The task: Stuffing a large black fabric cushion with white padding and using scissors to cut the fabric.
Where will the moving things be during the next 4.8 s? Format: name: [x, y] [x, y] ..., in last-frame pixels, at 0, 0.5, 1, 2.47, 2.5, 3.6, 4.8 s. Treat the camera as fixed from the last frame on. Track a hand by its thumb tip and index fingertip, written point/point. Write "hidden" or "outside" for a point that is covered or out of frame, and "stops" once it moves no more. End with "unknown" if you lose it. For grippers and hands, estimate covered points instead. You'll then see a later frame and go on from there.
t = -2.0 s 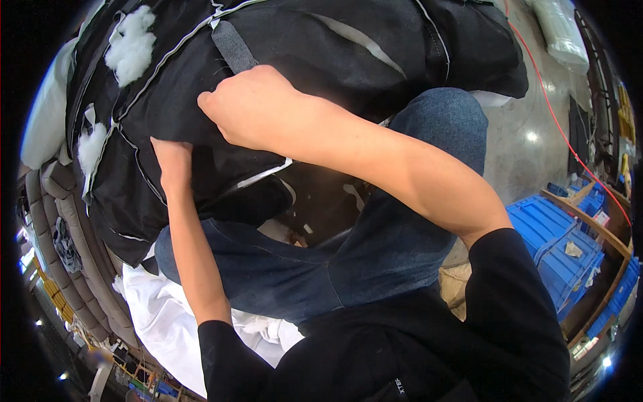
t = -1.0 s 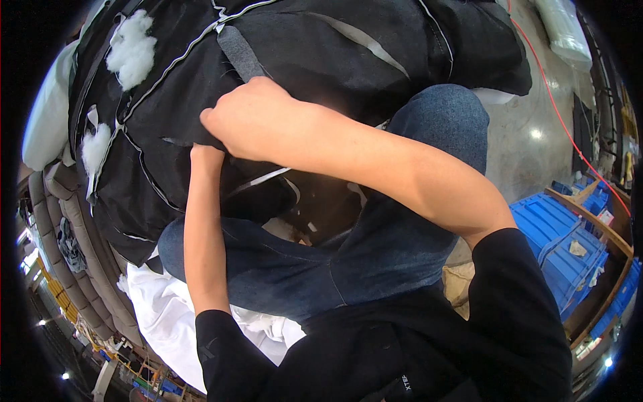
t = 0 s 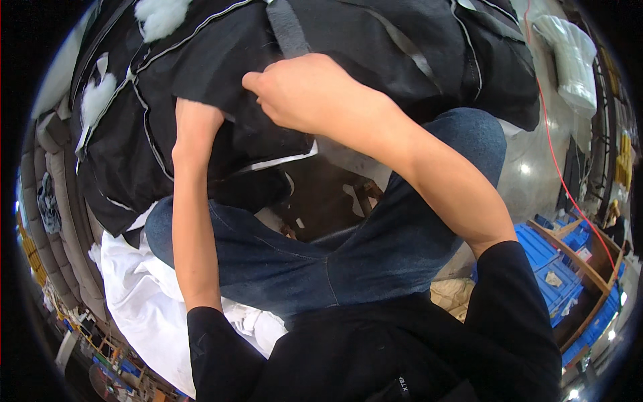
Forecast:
large black fabric cushion: [271, 45] [228, 72] [171, 106] stops
left hand: [227, 85]/[224, 67] [197, 119]/[208, 107] [171, 102]/[169, 95] [161, 108]/[164, 99] [161, 109]/[164, 101] [145, 54]/[171, 47] [158, 60]/[146, 48]
right hand: [267, 95]/[270, 89] [233, 139]/[218, 111] [135, 74]/[132, 62] [217, 117]/[211, 116] [213, 127]/[209, 129] [159, 90]/[154, 86] outside

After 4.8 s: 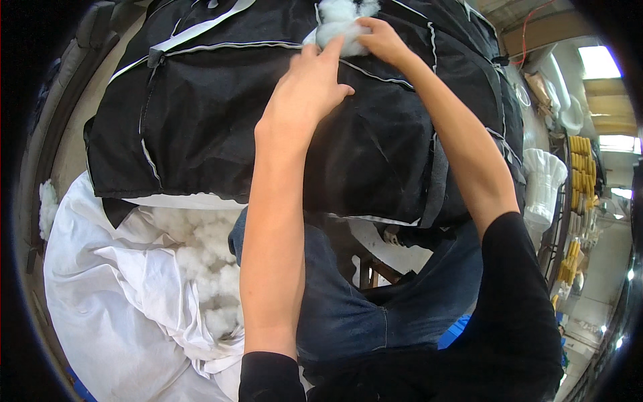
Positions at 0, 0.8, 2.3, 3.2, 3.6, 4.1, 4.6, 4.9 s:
large clump of white padding: [342, 27] [305, 67] [333, 105] [359, 110] [323, 103] [331, 101] [331, 121] [325, 108]
left hand: [343, 76]/[337, 53] [280, 62]/[283, 41] [319, 93]/[320, 70] [354, 90]/[357, 81] [309, 69]/[311, 62] [323, 69]/[328, 62] [347, 96]/[354, 94] [330, 73]/[337, 73]
right hand: [357, 36]/[352, 23] [363, 163]/[361, 161] [361, 120]/[365, 90] [412, 94]/[405, 86] [355, 163]/[343, 156] [358, 148]/[341, 147] [379, 112]/[372, 85] [416, 109]/[408, 97]

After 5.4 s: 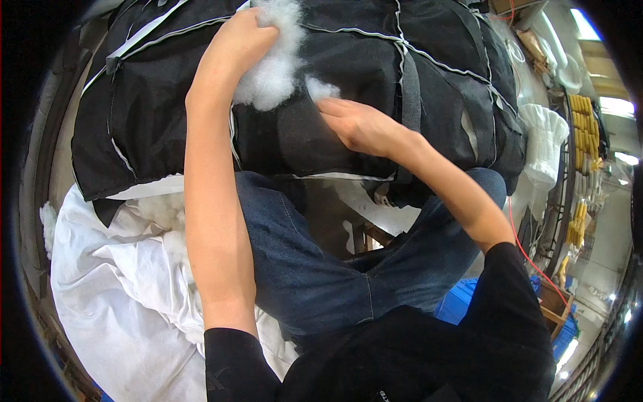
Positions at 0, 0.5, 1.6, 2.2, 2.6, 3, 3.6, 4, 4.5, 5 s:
large clump of white padding: [274, 60] [278, 66] [275, 76] [274, 78] [273, 74] [283, 86] [278, 83] [245, 59] [247, 35] [248, 54]
left hand: [265, 35]/[266, 32] [269, 42]/[273, 39] [270, 50]/[270, 48] [273, 55]/[274, 51] [264, 52]/[263, 47] [277, 62]/[276, 57] [261, 67]/[263, 59] [226, 40]/[227, 19] [219, 33]/[233, 10] [257, 63]/[241, 42]
right hand: [337, 131]/[318, 118] [310, 104]/[302, 97] [314, 118]/[293, 100] [315, 120]/[294, 92] [300, 87]/[295, 69] [285, 103]/[279, 86] [320, 93]/[320, 80] [350, 47]/[356, 19] [362, 21]/[362, 17] [307, 46]/[319, 19]

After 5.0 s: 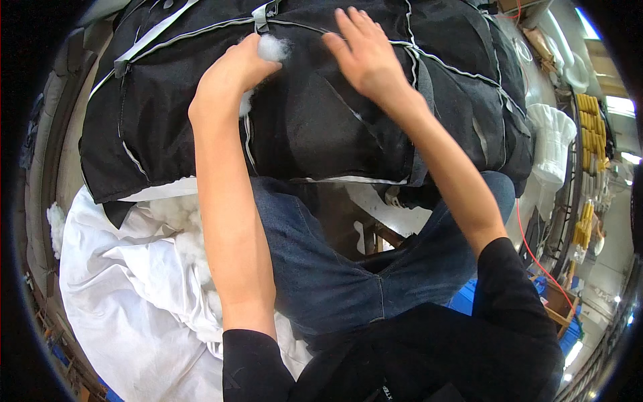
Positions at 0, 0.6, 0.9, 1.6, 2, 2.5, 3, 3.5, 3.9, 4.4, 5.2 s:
large clump of white padding: [267, 52] [312, 56] [309, 44] [282, 22] [305, 22] [283, 39] [314, 44] [296, 41] [300, 42] [255, 48] [250, 32]
small tuft of white padding: hidden hidden hidden [346, 86] [335, 73] hidden hidden hidden hidden hidden hidden
left hand: [278, 62]/[259, 40] [317, 44]/[309, 29] [316, 23]/[317, 10] [273, 20]/[272, 5] [296, 23]/[300, 10] [279, 37]/[275, 13] [295, 47]/[304, 35] [284, 44]/[287, 36] [301, 58]/[281, 27] [247, 43]/[250, 27] [242, 15]/[236, 2]
right hand: [329, 46]/[340, 18] [354, 88]/[362, 63] [346, 69]/[342, 65] [357, 122]/[342, 104] [336, 114]/[321, 91] [325, 77]/[319, 67] [321, 83]/[312, 66] [359, 97]/[334, 82] [367, 64]/[371, 41] [391, 63]/[391, 48] [277, 52]/[290, 24]

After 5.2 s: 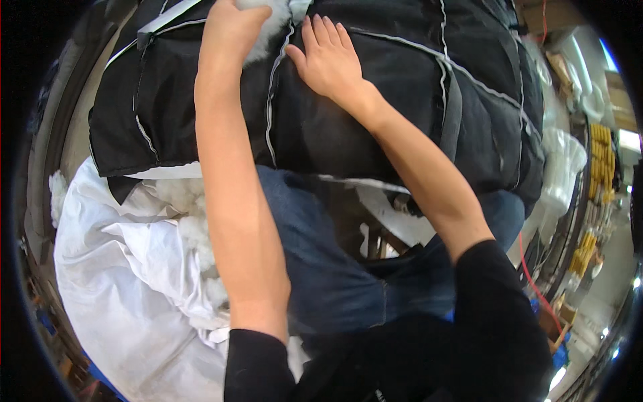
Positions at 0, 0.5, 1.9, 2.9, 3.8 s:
large clump of white padding: [266, 25] [279, 50] [221, 45] [227, 4] [227, 4]
left hand: [263, 6]/outside [284, 69]/[279, 50] [234, 37]/[216, 21] [220, 44]/[215, 44] [212, 36]/[201, 32]
right hand: [293, 48]/[309, 20] [268, 127]/[285, 76] [374, 202]/[386, 160] [476, 201]/[473, 180] [384, 269]/[401, 268]

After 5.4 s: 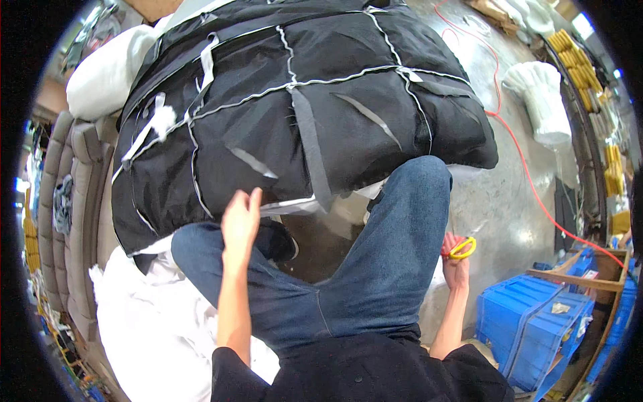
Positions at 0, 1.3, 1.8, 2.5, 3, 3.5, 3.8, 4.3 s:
large black fabric cushion: [296, 111] [296, 111] [296, 110] [290, 120] [292, 123] [287, 130] stops
yellow and red scissors: [463, 244] [303, 87] [291, 81] [287, 96] [295, 105] [284, 99] [276, 91] [256, 79]
left hand: [263, 191]/[252, 202] [314, 234]/[312, 251] [259, 108]/[233, 110] [244, 90]/[232, 100] [244, 90]/[230, 99] [243, 104]/[233, 120] [265, 124]/[255, 113] [259, 124]/[267, 116]
right hand: [469, 245]/[456, 235] [307, 84]/[290, 100] [288, 99]/[289, 99] [297, 110]/[299, 117] [303, 118]/[310, 128] [296, 110]/[297, 120] [283, 96]/[286, 111] [260, 69]/[271, 97]

